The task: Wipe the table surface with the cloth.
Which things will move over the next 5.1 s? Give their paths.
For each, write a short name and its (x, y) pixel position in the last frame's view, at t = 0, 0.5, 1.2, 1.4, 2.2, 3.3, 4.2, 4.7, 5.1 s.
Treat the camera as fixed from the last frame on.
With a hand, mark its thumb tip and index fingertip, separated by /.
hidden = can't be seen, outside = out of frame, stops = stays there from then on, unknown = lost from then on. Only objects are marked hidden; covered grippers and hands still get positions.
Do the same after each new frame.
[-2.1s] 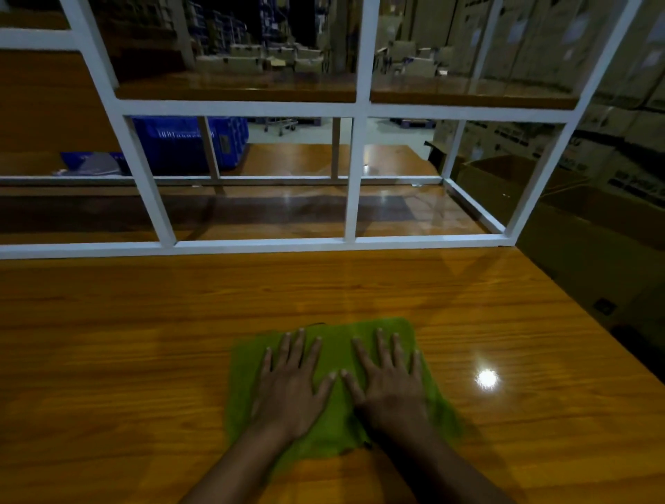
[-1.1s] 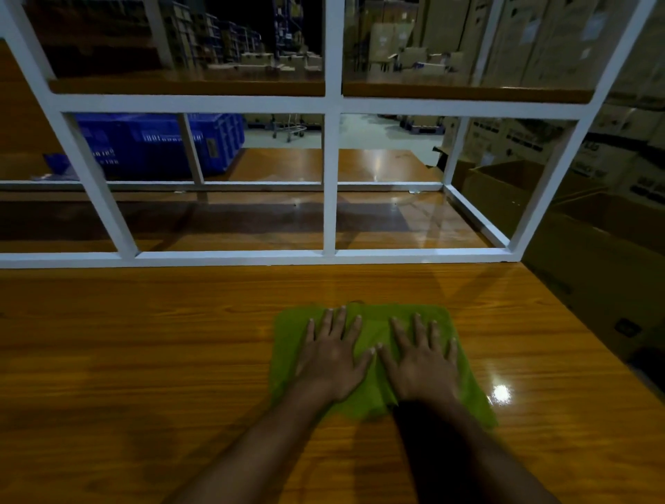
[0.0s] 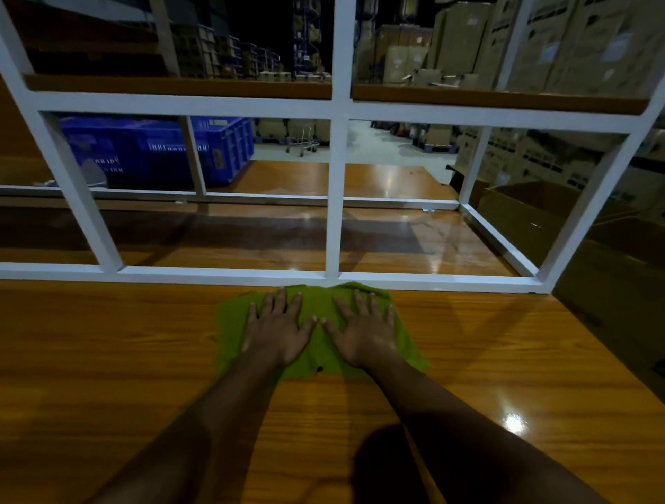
green cloth: (317, 330) (394, 332) (318, 324) (291, 326) (351, 396) (307, 345) (339, 385) (312, 338) (256, 334)
left hand: (315, 313)/(298, 288) (392, 319)/(375, 292) (313, 313)/(306, 287) (286, 315)/(276, 288) (350, 376)/(329, 334) (299, 334)/(289, 303) (333, 371)/(319, 328) (307, 326)/(297, 296) (247, 322)/(242, 293)
right hand: (324, 317)/(338, 292) (401, 318)/(415, 295) (321, 310)/(343, 288) (294, 315)/(315, 291) (359, 381)/(372, 333) (311, 334)/(335, 306) (340, 369)/(371, 333) (314, 325)/(342, 300) (258, 322)/(287, 294)

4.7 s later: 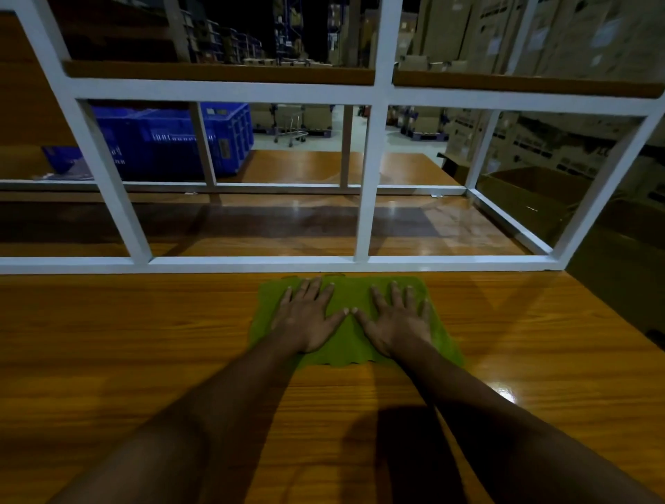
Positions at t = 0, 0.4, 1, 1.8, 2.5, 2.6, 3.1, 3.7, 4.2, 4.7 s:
green cloth: (350, 319) (297, 317) (319, 321) (204, 313) (288, 310) (263, 311) (167, 337) (260, 374) (300, 324) (190, 341)
left hand: (347, 308)/(331, 280) (293, 306)/(277, 279) (312, 310)/(300, 283) (198, 300)/(192, 279) (282, 300)/(277, 275) (258, 299)/(254, 275) (161, 327)/(159, 298) (255, 359)/(248, 318) (295, 313)/(288, 285) (183, 330)/(182, 299)
right hand: (354, 307)/(375, 282) (300, 306)/(321, 278) (320, 307)/(344, 282) (209, 302)/(237, 275) (288, 294)/(315, 272) (264, 294)/(292, 272) (167, 326)/(203, 294) (263, 358)/(293, 318) (300, 311)/(329, 285) (188, 329)/(224, 297)

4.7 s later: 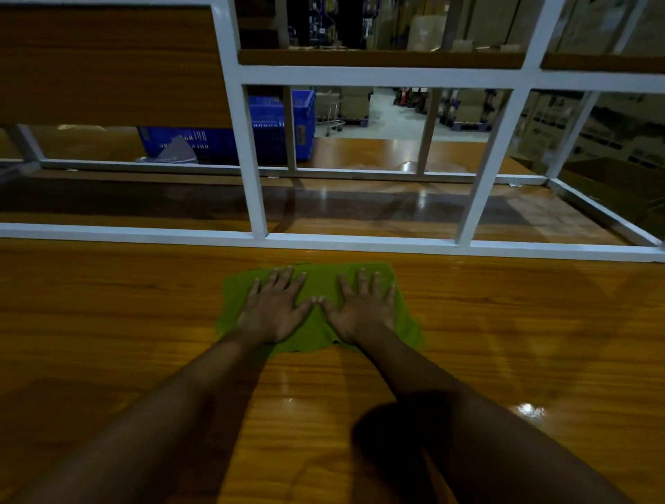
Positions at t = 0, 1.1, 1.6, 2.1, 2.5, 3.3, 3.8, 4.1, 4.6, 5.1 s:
green cloth: (317, 308) (416, 386) (417, 322) (354, 341) (292, 393) (421, 407) (398, 320) (354, 315) (262, 362) (242, 475)
left hand: (315, 297)/(303, 270) (413, 369)/(391, 324) (418, 310)/(399, 282) (353, 331)/(340, 295) (288, 384)/(278, 336) (420, 393)/(400, 340) (397, 309)/(385, 279) (354, 305)/(342, 275) (258, 357)/(249, 313) (234, 474)/(228, 393)
right hand: (321, 296)/(343, 271) (426, 374)/(438, 329) (420, 307)/(437, 281) (360, 332)/(382, 301) (295, 384)/(327, 339) (430, 395)/(452, 350) (402, 308)/(423, 282) (359, 304)/(381, 277) (264, 351)/(295, 312) (244, 462)/(287, 392)

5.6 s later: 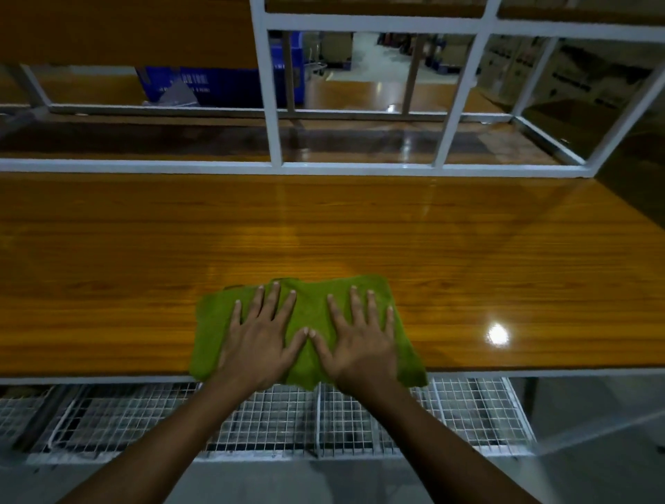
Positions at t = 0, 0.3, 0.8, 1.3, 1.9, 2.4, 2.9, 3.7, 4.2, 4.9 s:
green cloth: (306, 331) (316, 293) (365, 336) (490, 325) (410, 270) (293, 296) (333, 338) (444, 296) (395, 243) (331, 204)
left hand: (306, 327)/(291, 285) (320, 279)/(307, 253) (372, 321)/(351, 285) (494, 307)/(475, 274) (408, 253)/(399, 232) (290, 279)/(282, 254) (335, 322)/(318, 288) (441, 277)/(432, 250) (393, 227)/(386, 209) (329, 188)/(324, 176)
right hand: (312, 327)/(333, 288) (324, 282)/(336, 256) (375, 324)/(385, 292) (505, 314)/(513, 285) (411, 258)/(428, 238) (295, 282)/(309, 256) (339, 325)/(346, 290) (446, 276)/(458, 255) (394, 230)/(406, 212) (332, 192)/(342, 177)

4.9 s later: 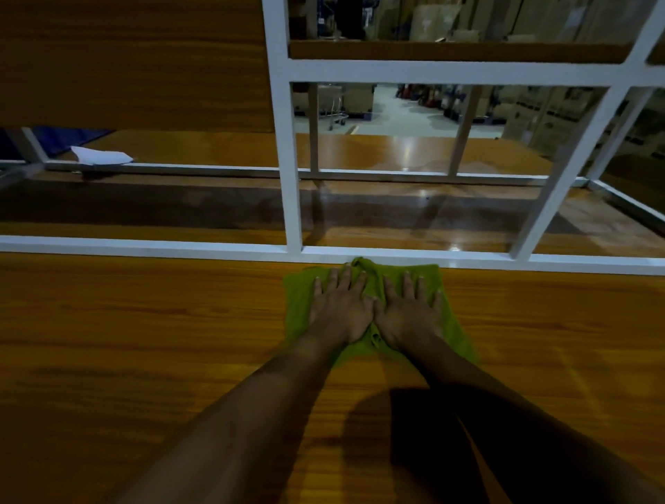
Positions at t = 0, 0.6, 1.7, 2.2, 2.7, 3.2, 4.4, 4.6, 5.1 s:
green cloth: (373, 312) (257, 303) (245, 366) (281, 309) (187, 305) (142, 352) (306, 339) (293, 326) (165, 361)
left hand: (371, 291)/(362, 269) (255, 287)/(250, 265) (246, 343)/(241, 308) (278, 291)/(277, 268) (184, 289)/(187, 266) (141, 333)/(145, 301) (306, 319)/(304, 290) (292, 308)/(291, 281) (160, 347)/(163, 309)
right hand: (374, 296)/(387, 272) (256, 290)/(274, 265) (245, 346)/(267, 312) (280, 293)/(299, 268) (183, 292)/(207, 266) (136, 338)/(165, 305) (310, 322)/(332, 294) (294, 308)/(320, 282) (164, 347)/(207, 311)

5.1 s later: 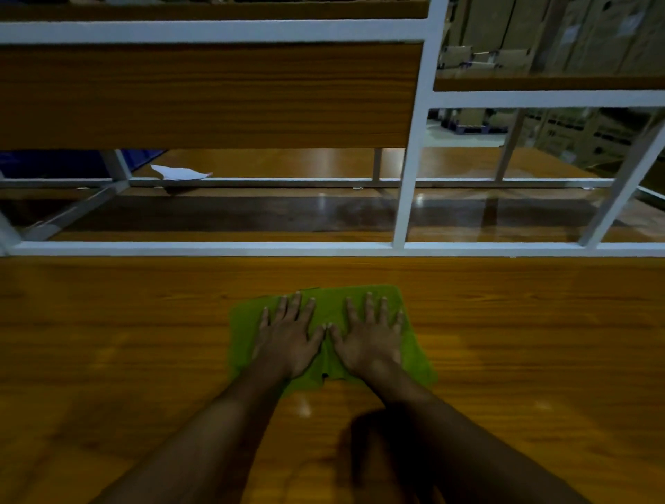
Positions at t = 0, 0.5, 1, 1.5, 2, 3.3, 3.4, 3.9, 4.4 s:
green cloth: (326, 336) (323, 412) (444, 425) (447, 352) (345, 359) (532, 495) (543, 470) (436, 393) (287, 444)
left hand: (325, 323)/(312, 294) (323, 395)/(305, 349) (449, 399)/(426, 353) (448, 330)/(437, 302) (346, 342)/(339, 313) (546, 471)/(507, 404) (547, 435)/(516, 384) (438, 374)/(425, 337) (286, 421)/(283, 374)
right hand: (330, 323)/(350, 295) (331, 397)/(353, 353) (450, 410)/(455, 369) (447, 330)/(462, 305) (347, 343)/(364, 314) (552, 473)/(546, 419) (563, 450)/(553, 397) (440, 374)/(453, 339) (283, 434)/(311, 380)

